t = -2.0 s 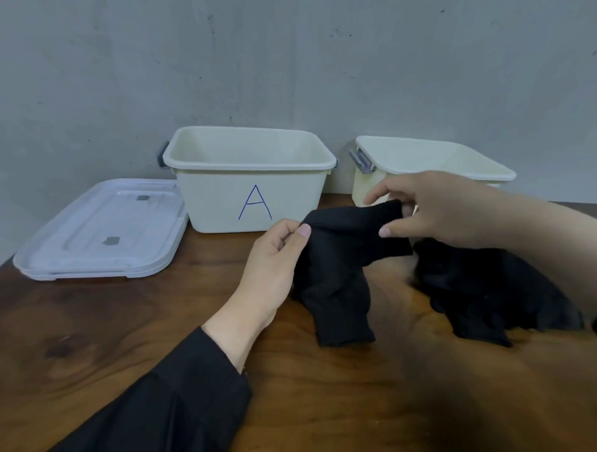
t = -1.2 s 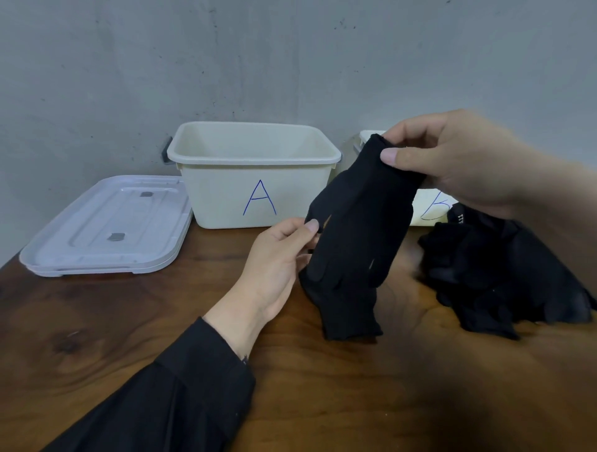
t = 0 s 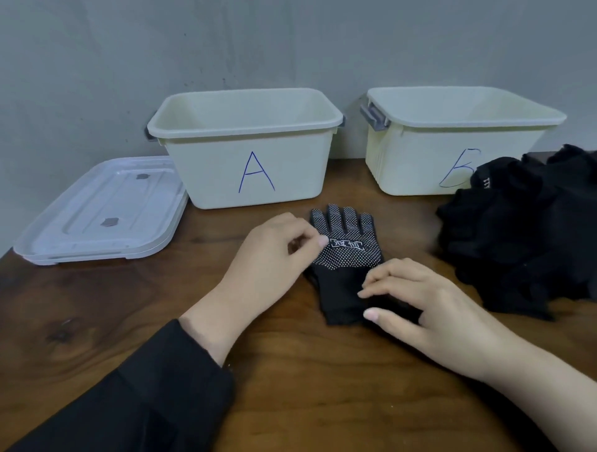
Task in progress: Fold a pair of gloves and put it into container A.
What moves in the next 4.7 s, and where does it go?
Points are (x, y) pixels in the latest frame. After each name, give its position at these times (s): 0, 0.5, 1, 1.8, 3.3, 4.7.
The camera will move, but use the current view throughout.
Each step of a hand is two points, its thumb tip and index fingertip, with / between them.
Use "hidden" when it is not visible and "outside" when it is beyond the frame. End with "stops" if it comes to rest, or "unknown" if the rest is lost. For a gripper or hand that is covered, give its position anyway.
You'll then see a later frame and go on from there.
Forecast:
black knit glove: (341, 319) hidden hidden hidden (345, 281) (349, 264)
left hand: (325, 239)/(320, 251) (359, 304)/(351, 302) (353, 312)/(346, 301) (363, 333)/(356, 309) (323, 282)/(339, 266) (332, 254)/(340, 245)
right hand: (366, 313)/(355, 299) (374, 326)/(360, 299) (375, 324)/(369, 306) (380, 338)/(365, 315) (358, 273)/(352, 272) (369, 257)/(361, 251)

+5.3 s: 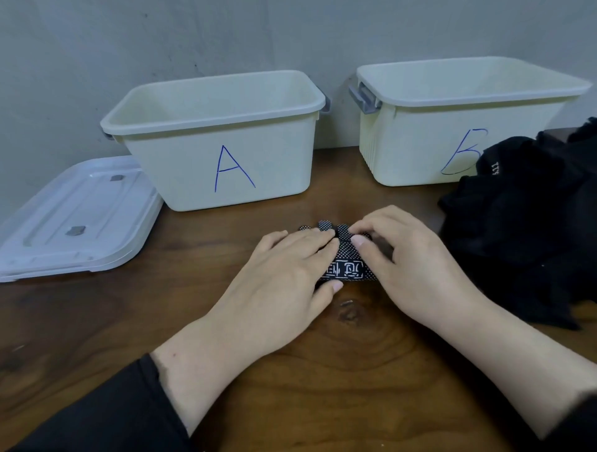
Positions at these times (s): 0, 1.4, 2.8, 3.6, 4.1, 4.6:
black glove with white grip dots: (343, 259) (334, 259) (262, 132) (146, 97) (158, 117) hidden
black knit glove: (343, 267) (336, 264) (312, 161) (195, 124) hidden hidden
left hand: (338, 277)/(333, 241) (315, 246)/(319, 232) (153, 163)/(146, 133) (93, 116)/(123, 110) (101, 120)/(124, 119) (311, 217)/(317, 210)
right hand: (357, 236)/(349, 232) (361, 244)/(348, 245) (316, 151)/(305, 154) (201, 123)/(198, 124) (176, 84)/(192, 98) (366, 10)/(378, 48)

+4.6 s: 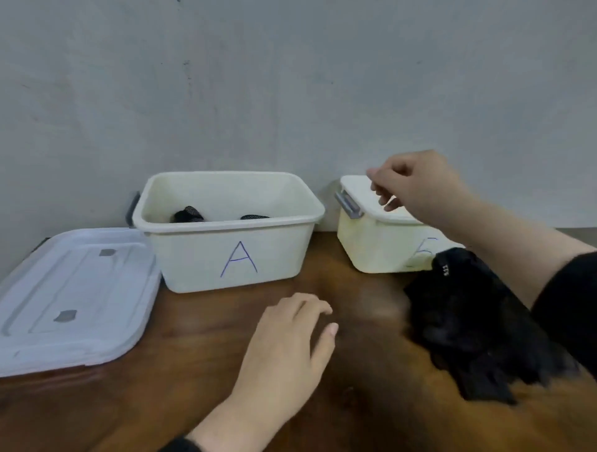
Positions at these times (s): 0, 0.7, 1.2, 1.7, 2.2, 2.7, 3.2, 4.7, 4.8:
black knit glove: hidden hidden hidden hidden (510, 307) (550, 263) (402, 322) (323, 365) (323, 365)
left hand: (333, 320)/(331, 310) (443, 355)/(434, 323) (430, 344)/(428, 318) (425, 341)/(424, 316) (426, 340)/(425, 316) (414, 323)/(412, 305) (295, 308)/(299, 295) (404, 367)/(395, 356) (414, 366)/(404, 353)
right hand: (370, 172)/(378, 195) (525, 294)/(502, 261) (512, 278)/(519, 278) (507, 304)/(490, 269) (508, 304)/(524, 305) (561, 215)/(573, 216) (409, 263)/(394, 259) (505, 298)/(497, 280) (508, 284)/(505, 259)

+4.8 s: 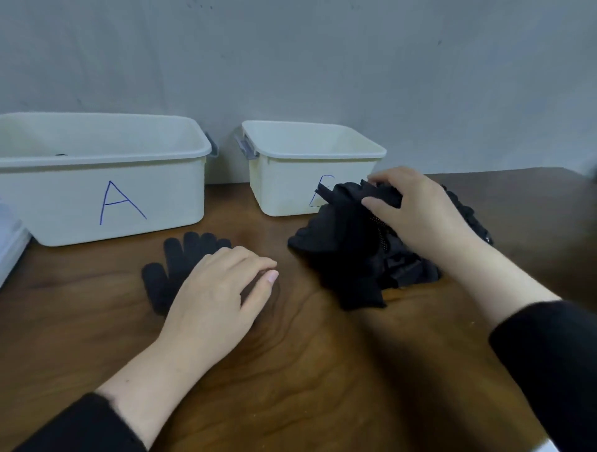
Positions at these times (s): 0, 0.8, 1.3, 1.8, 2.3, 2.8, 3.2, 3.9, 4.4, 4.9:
black glove with white grip dots: hidden (361, 159) (303, 184) (215, 207) (193, 227) (168, 277) (186, 282) (127, 291) (102, 287) (86, 290)
left hand: (270, 273)/(273, 268) (251, 267)/(259, 258) (151, 238)/(165, 242) (89, 250)/(107, 261) (109, 256)/(127, 262) (106, 255)/(122, 257) (158, 262)/(155, 242) (67, 269)/(81, 235) (105, 292)/(112, 279) (274, 270)/(278, 252)
right hand: (366, 198)/(368, 178) (393, 83)/(386, 92) (311, 102)/(302, 103) (259, 150)/(224, 161) (194, 160)/(206, 163) (165, 348)/(173, 319) (202, 314)/(198, 296) (146, 330)/(145, 306) (136, 322)/(131, 298) (324, 223)/(316, 214)

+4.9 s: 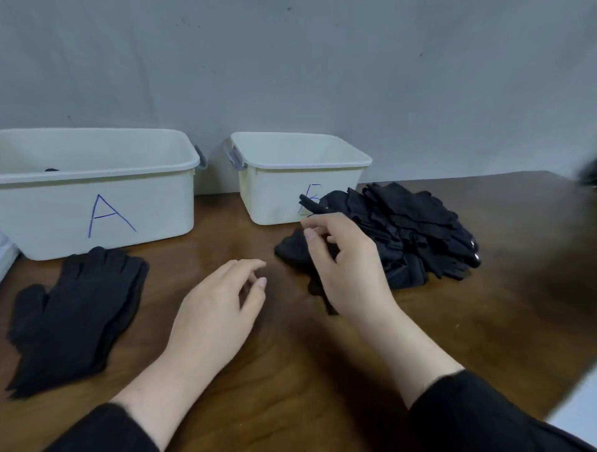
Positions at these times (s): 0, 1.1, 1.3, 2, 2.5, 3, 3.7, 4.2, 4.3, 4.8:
black glove with white grip dots: (410, 207) (406, 158) (349, 210) (171, 273) (192, 285) (203, 271) (189, 278) stops
black glove with white grip dots: hidden hidden hidden hidden hidden (425, 217) (434, 211) (415, 210) (425, 181) (328, 228)
left hand: (262, 278)/(267, 261) (280, 252)/(282, 234) (268, 255)/(276, 225) (111, 291)/(121, 298) (187, 331)/(202, 316) (251, 300)/(251, 306) (282, 283)/(282, 278) (280, 283)/(282, 278) (279, 281)/(281, 275) (247, 250)/(269, 230)
right hand: (310, 232)/(303, 223) (441, 89)/(448, 101) (363, 122)/(354, 133) (212, 270)/(203, 273) (209, 319)/(199, 311) (292, 253)/(277, 263) (385, 216)/(398, 209) (415, 198)/(421, 212) (450, 156)/(443, 174) (356, 147)/(357, 156)

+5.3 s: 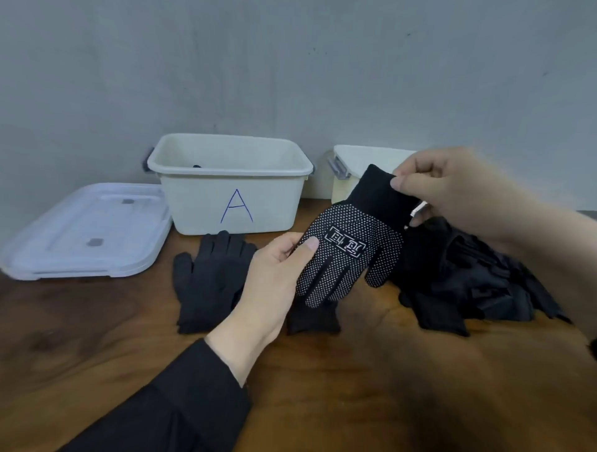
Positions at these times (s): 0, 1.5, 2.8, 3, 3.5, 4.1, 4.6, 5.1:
black glove with white grip dots: (213, 281) (223, 274) (311, 281) (326, 271) (359, 214) (294, 263) (299, 281) (299, 281)
black glove with white grip dots: (354, 238) (283, 285) (308, 314) (308, 314) (308, 314) (308, 314) hidden hidden
left hand: (311, 240)/(323, 240) (232, 287)/(214, 296) (308, 258)/(318, 261) (288, 263)/(302, 259) (279, 296)/(288, 298) (251, 261)/(256, 267) (299, 329)/(296, 307) (301, 322)/(302, 311)
right hand: (392, 182)/(389, 195) (310, 310)/(298, 296) (321, 272)/(315, 252) (347, 266)/(334, 260) (358, 184)/(348, 190) (316, 278)/(304, 271) (324, 333)/(315, 315) (321, 320)/(318, 316)

